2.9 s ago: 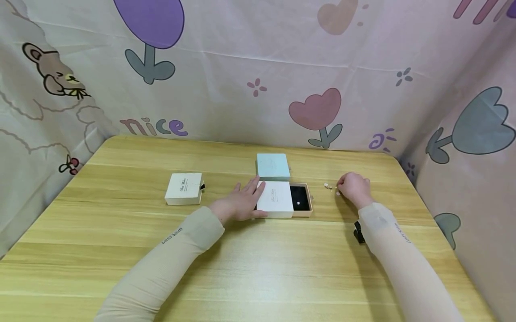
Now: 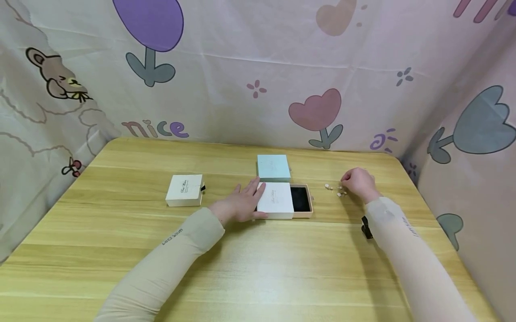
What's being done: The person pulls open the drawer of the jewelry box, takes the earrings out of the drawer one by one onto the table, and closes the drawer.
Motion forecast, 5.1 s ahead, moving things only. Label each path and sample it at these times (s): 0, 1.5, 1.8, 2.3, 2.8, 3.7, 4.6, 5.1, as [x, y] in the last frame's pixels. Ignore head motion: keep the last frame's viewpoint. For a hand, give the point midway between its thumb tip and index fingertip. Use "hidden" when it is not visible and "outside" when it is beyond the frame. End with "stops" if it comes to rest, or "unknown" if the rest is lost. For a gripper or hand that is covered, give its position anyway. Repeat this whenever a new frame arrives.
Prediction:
right hand: [340, 183] [301, 200] stops

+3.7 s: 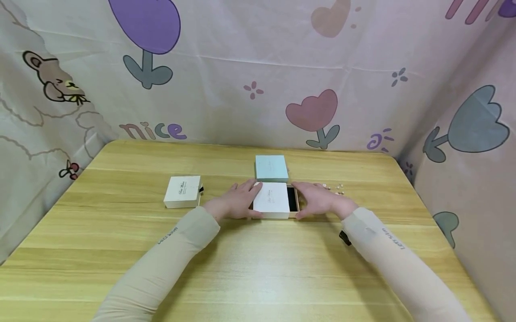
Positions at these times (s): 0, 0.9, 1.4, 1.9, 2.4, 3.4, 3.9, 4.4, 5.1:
white jewelry box with pink drawer: [273, 200] [273, 200] [272, 200] [271, 200] [271, 200] [282, 201] [300, 197] [305, 191] [295, 179]

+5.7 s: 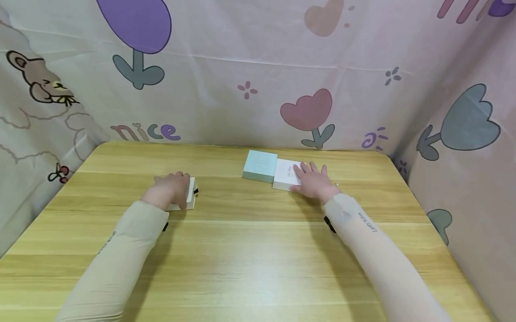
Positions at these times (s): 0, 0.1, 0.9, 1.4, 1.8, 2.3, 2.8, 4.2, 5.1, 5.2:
cream jewelry box with black pull tab: [177, 193] [177, 193] [218, 197] [229, 198] [229, 198] hidden hidden [268, 201] stops
left hand: [177, 197] [178, 197] [223, 200] [230, 197] [225, 197] unknown
right hand: [287, 176] [288, 175] [302, 174] [303, 175] [302, 175] [301, 177] [301, 178] [285, 196] [279, 201] [280, 202]

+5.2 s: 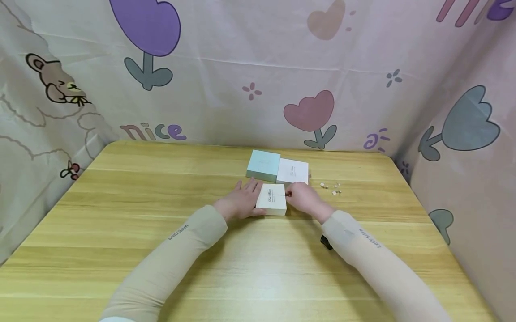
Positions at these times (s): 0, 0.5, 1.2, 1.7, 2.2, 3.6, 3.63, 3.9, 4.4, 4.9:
silver star earring: hidden hidden hidden [289, 194] [289, 194] hidden hidden hidden [288, 193] [308, 178]
right hand: [282, 200] [286, 202] [296, 199] [302, 199] [303, 200] [286, 199] [286, 199] [287, 198] [290, 197] [305, 183]

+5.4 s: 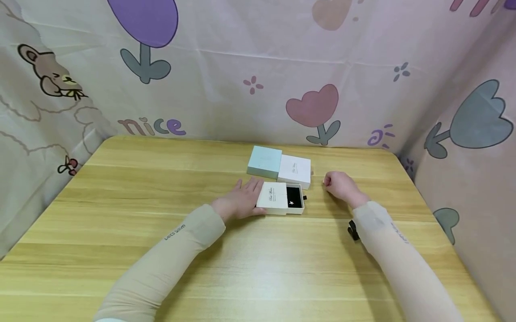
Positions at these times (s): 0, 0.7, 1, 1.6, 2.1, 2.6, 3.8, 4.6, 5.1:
silver star earring: [291, 203] [291, 203] [291, 203] [291, 202] [291, 201] [289, 198] [329, 185] [329, 191] hidden
right hand: [323, 187] [322, 183] [304, 187] [288, 205] [290, 206] [291, 204] [327, 190] [328, 193] [311, 191]

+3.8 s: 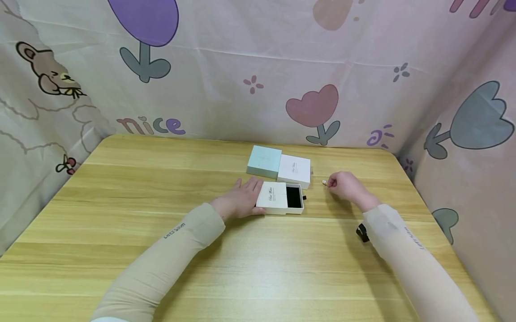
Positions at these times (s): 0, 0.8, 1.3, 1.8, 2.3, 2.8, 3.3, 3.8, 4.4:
right hand: [327, 190] [328, 193] [311, 191] [295, 201] [294, 200] [291, 201] [284, 199] [277, 200] unknown

